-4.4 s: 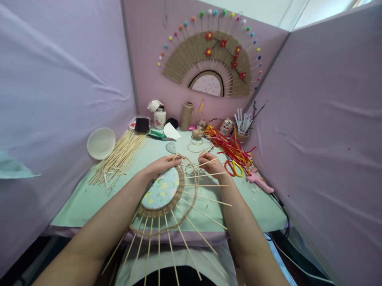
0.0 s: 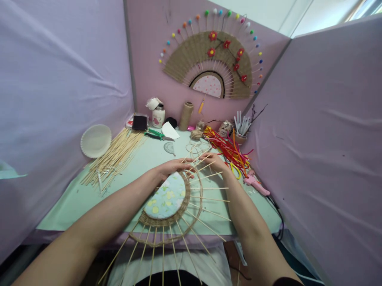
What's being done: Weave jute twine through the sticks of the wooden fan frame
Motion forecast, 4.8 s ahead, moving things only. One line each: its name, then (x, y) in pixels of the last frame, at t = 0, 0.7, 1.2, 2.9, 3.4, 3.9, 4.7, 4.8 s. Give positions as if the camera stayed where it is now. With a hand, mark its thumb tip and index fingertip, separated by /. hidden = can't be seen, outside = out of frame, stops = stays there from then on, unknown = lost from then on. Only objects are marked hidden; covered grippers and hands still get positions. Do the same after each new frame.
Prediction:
jute twine strand: (198, 156) (201, 165) (200, 165) (203, 169) stops
left hand: (193, 166)/(195, 162) (190, 162)/(192, 159) (189, 159)/(190, 159) (185, 160)/(183, 159) (185, 160)/(185, 158) (184, 158)/(184, 157) stops
right hand: (199, 160)/(200, 161) (201, 172)/(203, 174) (204, 173)/(203, 174) unknown

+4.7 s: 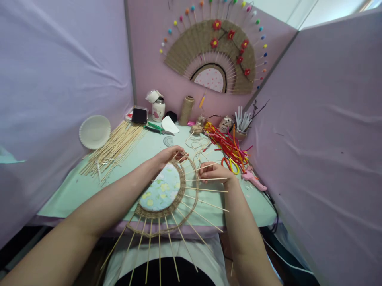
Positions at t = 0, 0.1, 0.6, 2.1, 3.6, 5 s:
jute twine strand: (199, 162) (199, 163) (198, 163) (197, 159) (199, 158) (206, 158)
right hand: (203, 176)/(202, 174) (201, 181)/(200, 178) (195, 183)/(196, 182) (197, 163)/(197, 162) (200, 162)/(203, 164) (216, 154)/(217, 159)

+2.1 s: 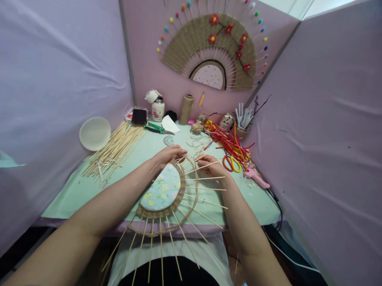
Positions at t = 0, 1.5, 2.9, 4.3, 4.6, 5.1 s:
wooden stick fan frame: (169, 197) (169, 195) (166, 191) (171, 185) (171, 185) (170, 181)
jute twine strand: (197, 157) (200, 157) (207, 157) (204, 154) (207, 155) (204, 158)
left hand: (187, 151)/(181, 150) (185, 149)/(182, 149) (179, 153)/(184, 147) (167, 138)/(180, 142) (168, 139)/(181, 143) (165, 138)/(178, 138)
right hand: (197, 162)/(197, 161) (201, 161)/(204, 163) (216, 152)/(218, 158) (211, 157)/(211, 160) (221, 150)/(221, 154) (205, 167)/(209, 168)

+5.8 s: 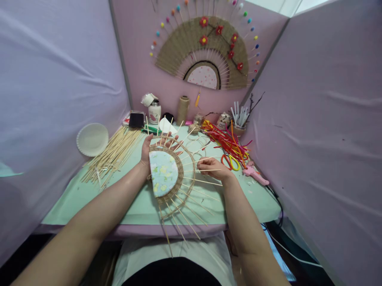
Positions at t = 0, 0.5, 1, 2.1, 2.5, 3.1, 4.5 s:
wooden stick fan frame: (171, 175) (170, 172) (169, 168) (175, 169) (179, 171) (183, 153) (173, 141)
jute twine strand: (199, 158) (202, 155) (204, 156) (198, 148) (198, 148) (198, 148) (201, 158)
left hand: (154, 134)/(170, 132) (152, 133)/(168, 131) (150, 132)/(165, 130) (156, 135)/(169, 134) (163, 137)/(175, 140) (174, 151)/(179, 147) (166, 141)/(169, 137)
right hand: (198, 166)/(199, 167) (210, 156)/(209, 156) (215, 149)/(217, 154) (204, 149)/(188, 156) (200, 154)/(189, 153) (212, 148)/(203, 147) (198, 161)/(199, 164)

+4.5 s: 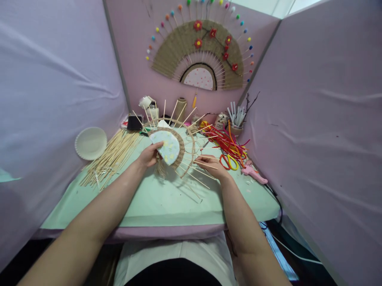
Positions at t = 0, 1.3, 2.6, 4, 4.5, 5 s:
wooden stick fan frame: (171, 142) (161, 135) (155, 131) (153, 130) (161, 132) (155, 130)
left hand: (163, 143)/(167, 139) (157, 137)/(159, 133) (150, 134)/(153, 130) (147, 132)/(149, 129) (156, 135)/(157, 132) (153, 134)/(153, 130)
right hand: (196, 161)/(197, 165) (213, 146)/(212, 150) (203, 155)/(199, 152) (202, 156)/(200, 157) (192, 165)/(192, 168) (209, 153)/(207, 150)

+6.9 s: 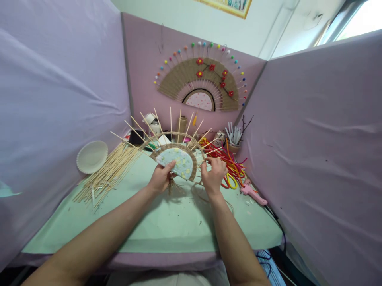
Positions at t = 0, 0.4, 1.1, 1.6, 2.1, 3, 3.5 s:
wooden stick fan frame: (176, 155) (176, 153) (171, 151) (178, 154) (177, 152) (205, 144) (192, 160)
jute twine strand: (199, 187) (200, 186) (204, 182) (201, 181) (200, 178) (212, 183) (230, 180)
left hand: (177, 160)/(175, 156) (175, 159)/(174, 156) (165, 153)/(166, 152) (173, 158)/(174, 156) (180, 161)/(178, 155) (192, 157)/(200, 145) (187, 158)/(187, 146)
right hand: (206, 162)/(205, 160) (205, 164)/(206, 160) (224, 163)/(225, 162) (206, 165)/(209, 160) (201, 169)/(198, 166) (213, 162)/(213, 156) (234, 159)/(232, 159)

